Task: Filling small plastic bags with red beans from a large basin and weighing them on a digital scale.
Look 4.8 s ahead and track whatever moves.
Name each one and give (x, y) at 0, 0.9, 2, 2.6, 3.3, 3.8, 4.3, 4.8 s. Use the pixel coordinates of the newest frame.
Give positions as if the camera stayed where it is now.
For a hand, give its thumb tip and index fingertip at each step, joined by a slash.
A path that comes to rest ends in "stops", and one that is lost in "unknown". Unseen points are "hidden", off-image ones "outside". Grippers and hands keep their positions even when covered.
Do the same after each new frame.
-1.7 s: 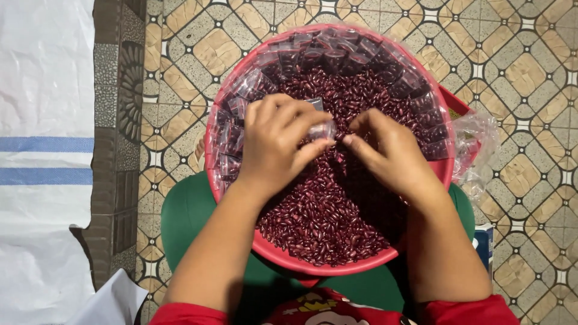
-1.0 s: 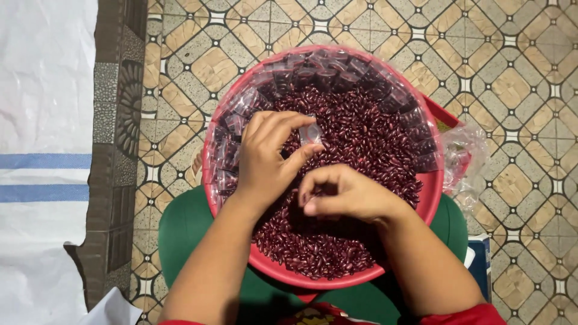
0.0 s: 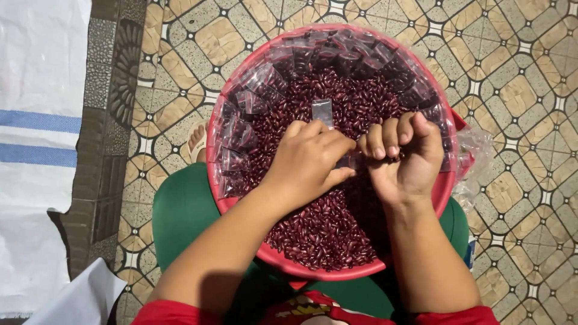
small clear plastic bag: (345, 161) (316, 126) (342, 155) (345, 160) (331, 137) (346, 140) (341, 144) (339, 141)
left hand: (351, 173)/(350, 145) (333, 139)/(325, 110) (345, 169)/(349, 142) (348, 171)/(350, 143) (340, 149)/(344, 118) (334, 132)/(351, 146) (342, 137)/(351, 151) (339, 134)/(350, 136)
right hand: (424, 117)/(410, 144) (319, 157)/(320, 155) (431, 120)/(415, 149) (421, 134)/(403, 160) (342, 136)/(344, 137) (347, 143)/(358, 131) (339, 144)/(337, 140) (340, 143)/(341, 139)

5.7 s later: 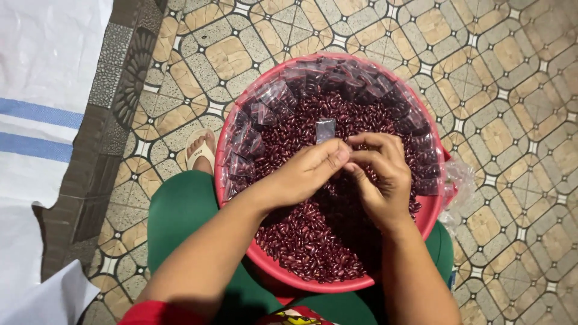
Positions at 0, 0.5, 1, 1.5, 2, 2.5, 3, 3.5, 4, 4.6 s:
small clear plastic bag: (346, 158) (377, 122) (348, 102) (356, 103) hidden hidden hidden hidden hidden hidden
small clear plastic bag: (325, 131) (325, 131) (325, 131) (325, 131) (341, 149) (358, 169) (360, 180) (351, 183) (344, 187) (363, 190)
left hand: (342, 150)/(351, 167) (316, 130)/(323, 113) (269, 116)/(277, 101) (272, 113)/(278, 100) (308, 154)/(309, 130) (348, 209)/(356, 175) (364, 218)/(371, 194) (367, 226)/(373, 203) (356, 212)/(354, 208) (361, 232)/(366, 215)
right hand: (344, 161)/(346, 158) (379, 122)/(381, 123) (345, 99)/(345, 100) (358, 99)/(361, 95) (337, 140)/(339, 129) (365, 179)/(367, 180) (363, 204)/(376, 185) (375, 208)/(373, 204) (357, 214)/(359, 214) (369, 213)/(369, 216)

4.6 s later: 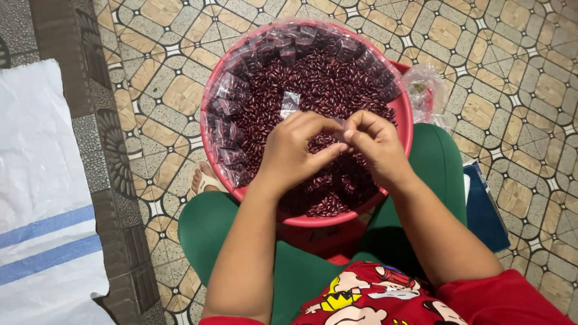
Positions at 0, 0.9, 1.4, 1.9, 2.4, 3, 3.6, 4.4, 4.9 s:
left hand: (343, 148)/(338, 132) (330, 140)/(329, 139) (332, 139)/(334, 135) (332, 137)/(338, 134) (335, 133)/(339, 132) (334, 134)/(339, 132) (334, 134)/(340, 133) (335, 140)/(332, 139) (334, 131)/(331, 130)
right hand: (345, 134)/(347, 137) (339, 141)/(343, 143) (338, 141)/(342, 136) (335, 146)/(341, 137) (340, 144)/(343, 134) (340, 146)/(346, 135) (338, 146)/(344, 136) (342, 136)/(342, 134) (343, 135)/(338, 137)

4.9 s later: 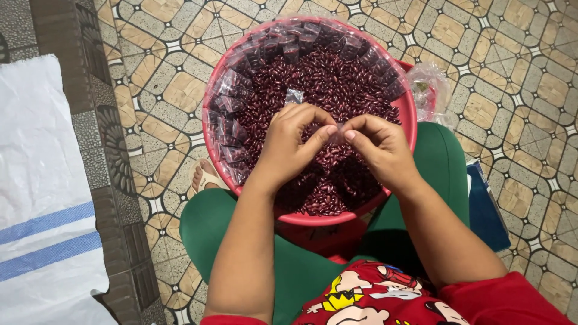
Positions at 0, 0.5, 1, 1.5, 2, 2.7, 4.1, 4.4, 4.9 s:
left hand: (334, 129)/(331, 128) (336, 131)/(334, 131) (336, 137)/(328, 136) (332, 139)/(326, 138) (334, 144)/(328, 141) (340, 146)/(346, 123) (346, 143)/(349, 128) (346, 145)/(345, 127) (342, 148)/(339, 132)
right hand: (344, 133)/(338, 134) (342, 143)/(344, 141) (340, 139)/(344, 138) (336, 141)/(341, 142) (343, 135)/(348, 139) (351, 142)/(350, 144) (349, 141)/(347, 138) (350, 137)/(349, 139) (350, 138)/(351, 144)

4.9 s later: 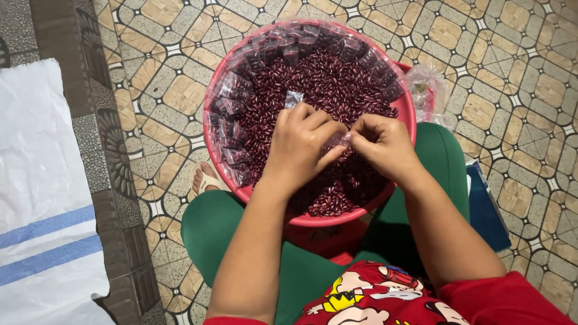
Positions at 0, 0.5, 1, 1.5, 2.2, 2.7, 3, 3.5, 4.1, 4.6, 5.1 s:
small clear plastic bag: (339, 140) (313, 122) (313, 116) (311, 115) (329, 115) (327, 113) (328, 114) (330, 115) (315, 100) stops
left hand: (344, 148)/(340, 131) (324, 132)/(317, 113) (323, 125)/(314, 105) (323, 121)/(313, 108) (337, 122)/(330, 107) (336, 120)/(328, 105) (335, 120)/(327, 103) (337, 120)/(329, 105) (309, 93)/(317, 91) (301, 93)/(318, 99) (305, 95)/(318, 101)
right hand: (352, 137)/(352, 143) (328, 146)/(329, 137) (317, 166)/(323, 167) (353, 65)/(357, 84) (352, 54)/(359, 77) (352, 58)/(357, 81) (351, 61)/(357, 84) (351, 59)/(357, 82) (326, 86)/(330, 106) (316, 98)/(314, 86) (310, 100)/(315, 91)

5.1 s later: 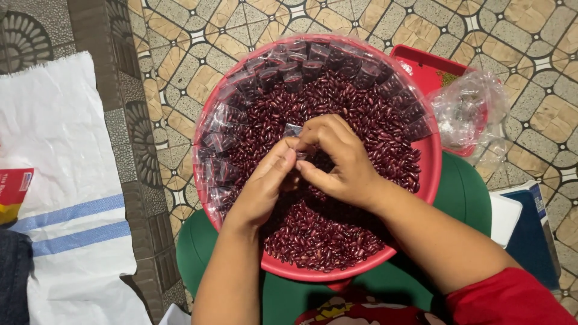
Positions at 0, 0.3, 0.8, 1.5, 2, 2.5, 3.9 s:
small clear plastic bag: (299, 157) (297, 160) (302, 152) (296, 159) (303, 159) (315, 115) hidden
left hand: (289, 151)/(310, 150) (292, 153)/(308, 154) (292, 147)/(313, 154) (287, 146)/(309, 157) (294, 149)/(316, 157) (257, 150)/(265, 128) (227, 149)/(234, 137)
right hand: (294, 160)/(301, 149) (294, 164)/(292, 153) (298, 155)/(311, 149) (295, 156)/(300, 149) (297, 154)/(306, 156) (321, 110)/(321, 112) (294, 153)/(280, 145)

